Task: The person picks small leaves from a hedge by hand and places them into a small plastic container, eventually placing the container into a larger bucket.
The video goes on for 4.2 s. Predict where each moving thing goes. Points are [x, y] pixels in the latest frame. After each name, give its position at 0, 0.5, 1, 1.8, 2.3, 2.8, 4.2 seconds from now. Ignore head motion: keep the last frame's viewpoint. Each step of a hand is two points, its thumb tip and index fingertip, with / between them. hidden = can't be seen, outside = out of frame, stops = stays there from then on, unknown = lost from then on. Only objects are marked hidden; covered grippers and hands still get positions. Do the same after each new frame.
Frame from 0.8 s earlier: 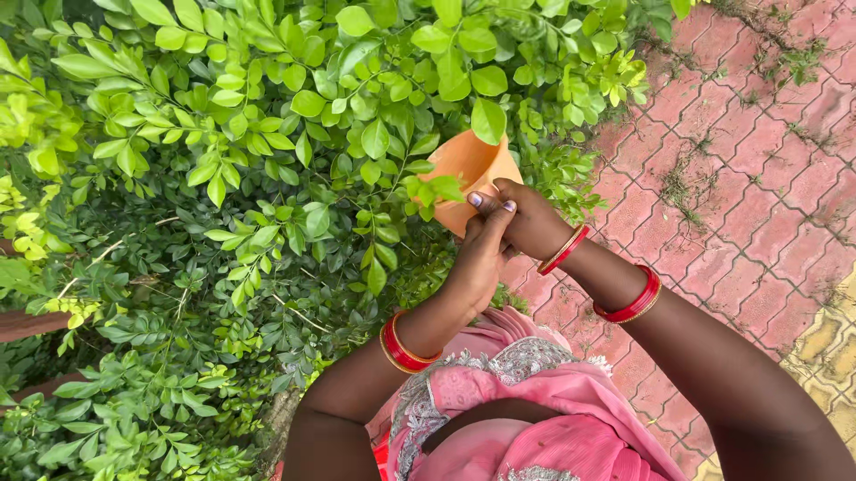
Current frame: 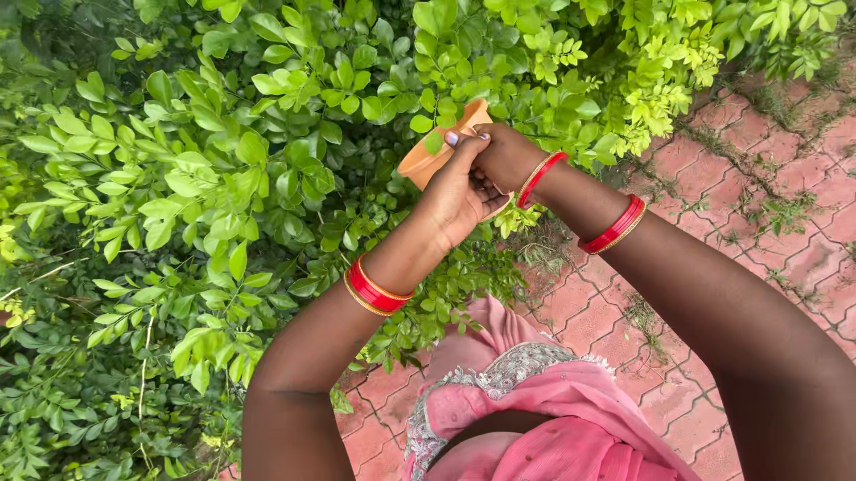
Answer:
small orange plastic mug: [448, 151] [542, 71] [614, 33] outside outside outside [820, 267]
left hand: [480, 139]/[490, 150] [575, 66]/[585, 78] [640, 26]/[648, 45] outside outside outside outside
right hand: [451, 137]/[455, 163] [547, 61]/[552, 89] [616, 18]/[618, 49] outside outside outside outside/[829, 286]

